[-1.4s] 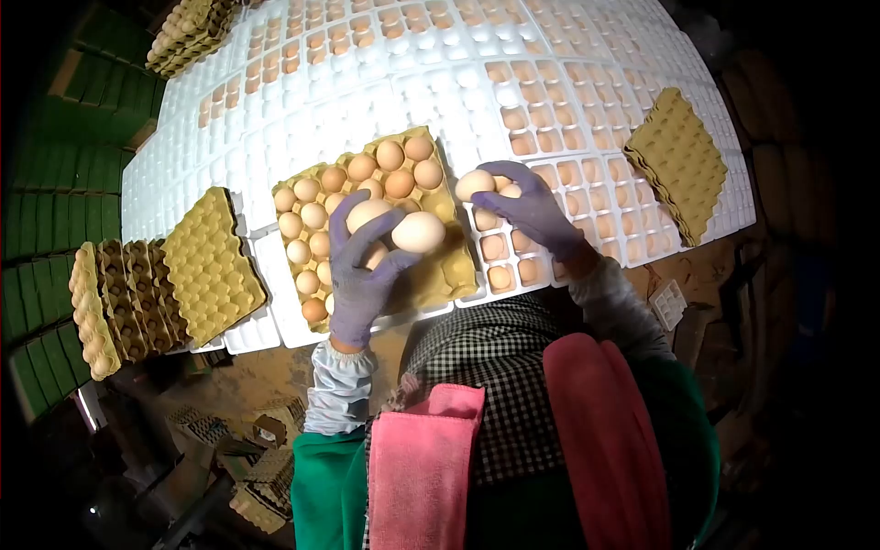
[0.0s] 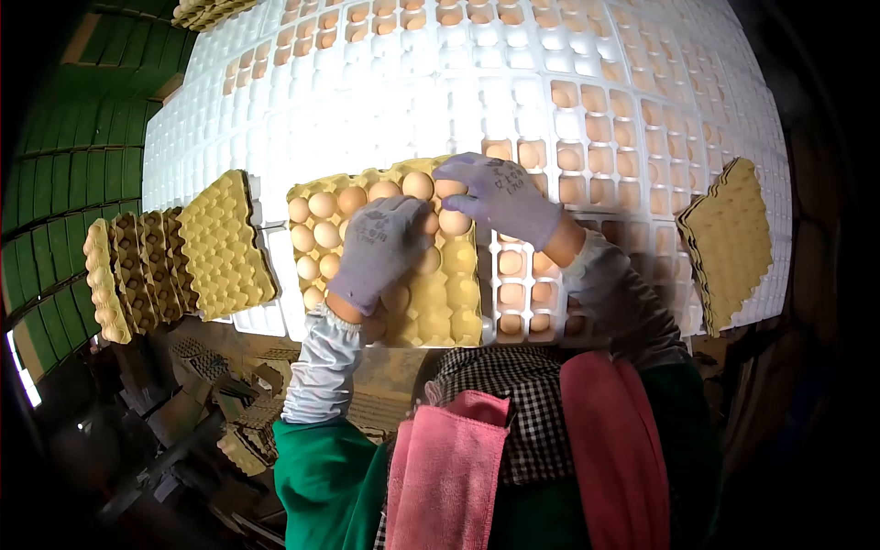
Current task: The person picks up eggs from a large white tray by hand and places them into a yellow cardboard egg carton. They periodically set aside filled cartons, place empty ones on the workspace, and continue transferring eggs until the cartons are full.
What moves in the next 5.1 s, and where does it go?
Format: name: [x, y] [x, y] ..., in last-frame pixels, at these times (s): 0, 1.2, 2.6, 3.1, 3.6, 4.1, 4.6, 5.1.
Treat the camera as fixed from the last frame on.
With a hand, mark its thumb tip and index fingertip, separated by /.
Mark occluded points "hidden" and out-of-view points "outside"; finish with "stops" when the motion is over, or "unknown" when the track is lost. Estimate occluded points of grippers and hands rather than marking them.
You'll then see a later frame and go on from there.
handful of brown eggs: [451, 197] [474, 146] hidden hidden hidden hidden hidden hidden
handful of brown eggs: hidden hidden [341, 205] [335, 244] [340, 260] [473, 55] [561, 61] hidden
handful of brown eggs: hidden hidden [385, 237] [387, 262] [398, 284] [576, 121] [609, 30] hidden
left hand: [424, 224]/[427, 210] [375, 198]/[379, 177] [346, 215]/[353, 179] [342, 247]/[342, 228] [343, 276]/[346, 255] [479, 79]/[476, 48] [574, 78]/[576, 63] [443, 23]/[448, 20]
right hand: [451, 190]/[442, 164] [457, 169]/[473, 133] [386, 247]/[370, 217] [377, 272]/[376, 234] [386, 314]/[394, 277] [563, 124]/[573, 105] [600, 29]/[602, 16] [571, 73]/[568, 58]

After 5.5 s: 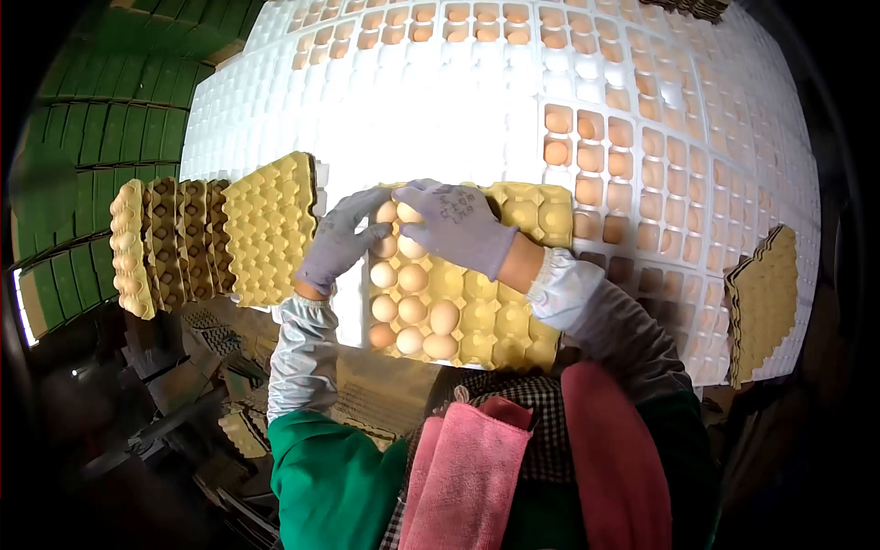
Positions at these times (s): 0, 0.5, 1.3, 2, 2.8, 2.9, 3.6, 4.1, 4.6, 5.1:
handful of brown eggs: [384, 227] [376, 246] [426, 135] [608, 46] hidden hidden hidden hidden hidden hidden
handful of brown eggs: [410, 213] [408, 245] [557, 182] [667, 73] hidden hidden hidden hidden hidden hidden
handful of brown eggs: [384, 322] [384, 322] [384, 322] [385, 322] [386, 321] [386, 324] [377, 337] [400, 332] [471, 73] [453, 49]
handful of brown eggs: [441, 331] [441, 331] [441, 331] [441, 332] [441, 332] [441, 333] [441, 349] [417, 284] [529, 66] [492, 38]
left hand: [385, 226]/[384, 193] [382, 254]/[382, 224] [441, 157]/[435, 121] [616, 51]/[611, 38] [384, 325]/[391, 293] [385, 323]/[389, 294] [369, 351]/[372, 324] [401, 355]/[400, 327] [477, 91]/[473, 67] [464, 41]/[456, 25]
right hand: [409, 223]/[400, 197] [405, 256]/[403, 220] [545, 197]/[554, 174] [663, 59]/[665, 48] [441, 337]/[430, 311] [445, 339]/[435, 318] [438, 355]/[437, 331] [433, 309]/[432, 285] [517, 85]/[523, 63] [475, 39]/[474, 23]

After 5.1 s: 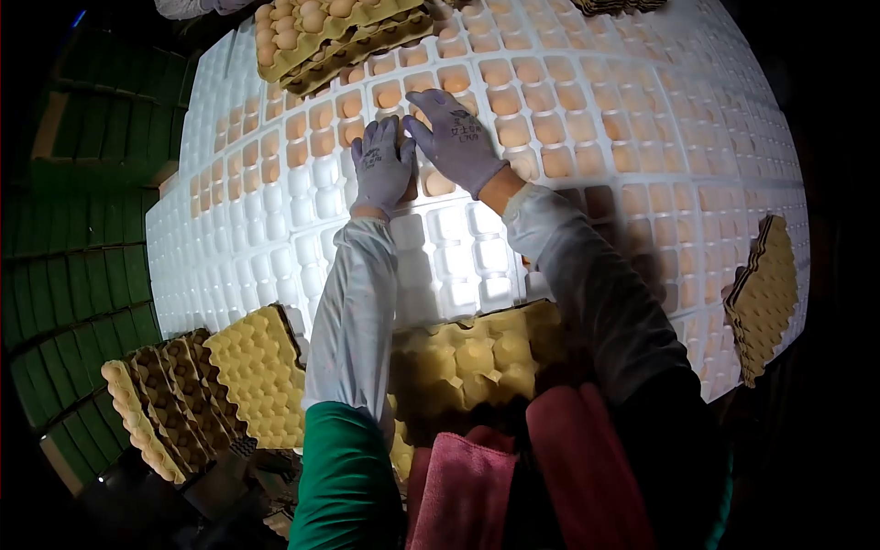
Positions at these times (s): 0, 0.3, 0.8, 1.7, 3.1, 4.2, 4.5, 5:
stack of empty yellow egg trays: [259, 374] [259, 374] [259, 382] [472, 394] [773, 305] stops
yellow cardboard egg tray: [137, 421] [137, 421] [137, 421] [137, 421] [479, 401] [471, 384] stops
handful of brown eggs: hidden hidden hidden hidden [481, 467] [460, 433] [468, 409] [434, 259]
handful of brown eggs: hidden hidden hidden hidden hidden [570, 358] [549, 341] [492, 232]
left hand: [402, 137]/[388, 117] [277, 285]/[264, 258] [298, 432]/[294, 426] [370, 415]/[362, 390] [488, 477]/[481, 465] [471, 461]/[467, 437] [470, 433]/[472, 418] [443, 281]/[432, 255]
right hand: [414, 135]/[408, 112] [424, 195]/[426, 163] [294, 422]/[309, 375] [556, 427]/[572, 389] [629, 453]/[640, 429] [556, 446]/[559, 421] [535, 426]/[538, 403] [487, 276]/[488, 241]

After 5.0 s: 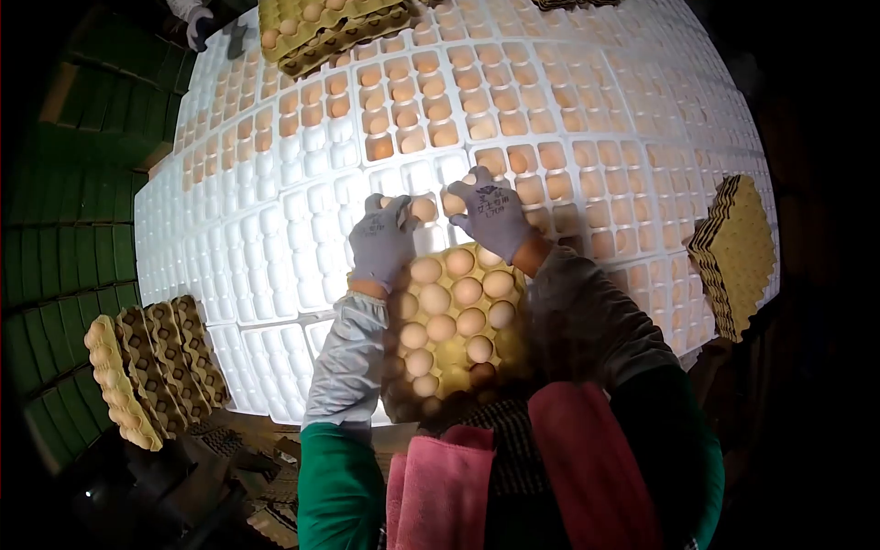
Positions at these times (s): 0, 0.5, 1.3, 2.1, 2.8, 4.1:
handful of brown eggs: [408, 208] [389, 192] [389, 201] [389, 201] hidden hidden
handful of brown eggs: [461, 197] [427, 184] [447, 174] [447, 174] hidden hidden
handful of brown eggs: hidden hidden [371, 275] [357, 252] [329, 258] [337, 266]
handful of brown eggs: hidden hidden [498, 294] [421, 231] [318, 201] [330, 218]
left hand: [416, 221]/[406, 201] [399, 193]/[396, 171] [370, 280]/[373, 261] [357, 253]/[352, 247] [324, 269]/[326, 249] [408, 314]/[388, 290]
right hand: [455, 215]/[454, 185] [412, 178]/[402, 154] [502, 293]/[495, 268] [424, 246]/[421, 221] [309, 210]/[302, 187] [466, 333]/[461, 319]

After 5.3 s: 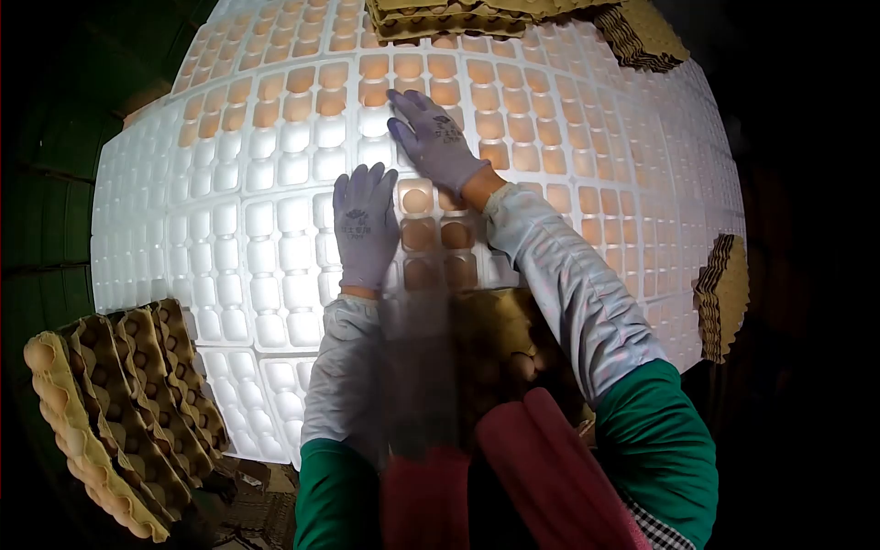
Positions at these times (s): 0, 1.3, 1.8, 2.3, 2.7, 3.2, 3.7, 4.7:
yellow cardboard egg tray: [495, 351] [356, 375] stops
handful of brown eggs: hidden [346, 482] [331, 473] [344, 472] [288, 471] [304, 478] [513, 422] hidden
handful of brown eggs: hidden [429, 375] [409, 380] [392, 413] [424, 443] [542, 442] [561, 425] [542, 445]
handful of brown eggs: hidden hidden hidden hidden hidden hidden [350, 467] [321, 437]
left hand: [385, 201]/[394, 174] [291, 435]/[294, 443] [340, 480]/[326, 467] [359, 479]/[353, 467] [304, 479]/[287, 455] [331, 479]/[307, 465] [516, 436]/[523, 417] [343, 457]/[337, 441]
right hand: [399, 126]/[397, 101] [450, 400]/[461, 365] [415, 389]/[402, 366] [394, 420]/[383, 400] [411, 453]/[408, 429] [536, 458]/[530, 434] [553, 437]/[563, 417] [412, 468]/[394, 448]

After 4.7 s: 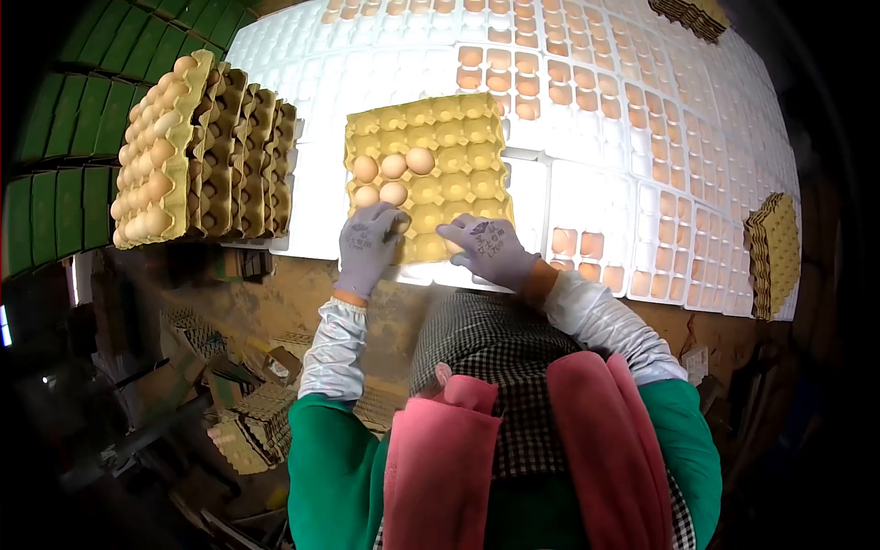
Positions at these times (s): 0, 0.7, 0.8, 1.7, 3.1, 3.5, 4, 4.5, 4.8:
yellow cardboard egg tray: [426, 176] [426, 176] [426, 176] [426, 176] [439, 181] [432, 173] [808, 248] [774, 255] [779, 240]
handful of brown eggs: [381, 213] [341, 192] [359, 179] [578, 206] [572, 214] stops
handful of brown eggs: [455, 241] [400, 148] [406, 149] [655, 249] hidden hidden hidden hidden hidden
left hand: [394, 236]/[396, 210] [342, 197]/[342, 175] [363, 208]/[362, 179] [589, 226]/[591, 205] [403, 231]/[368, 194] [344, 205]/[331, 191] [472, 294]/[441, 241] [479, 287]/[449, 234] [472, 282]/[430, 232]
right hand: [456, 259]/[445, 225] [398, 166]/[400, 144] [395, 178]/[401, 158] [638, 249]/[647, 229] [620, 189]/[632, 173] [500, 214]/[521, 179] [801, 303]/[805, 306] [772, 314]/[776, 305] [785, 284]/[792, 293]

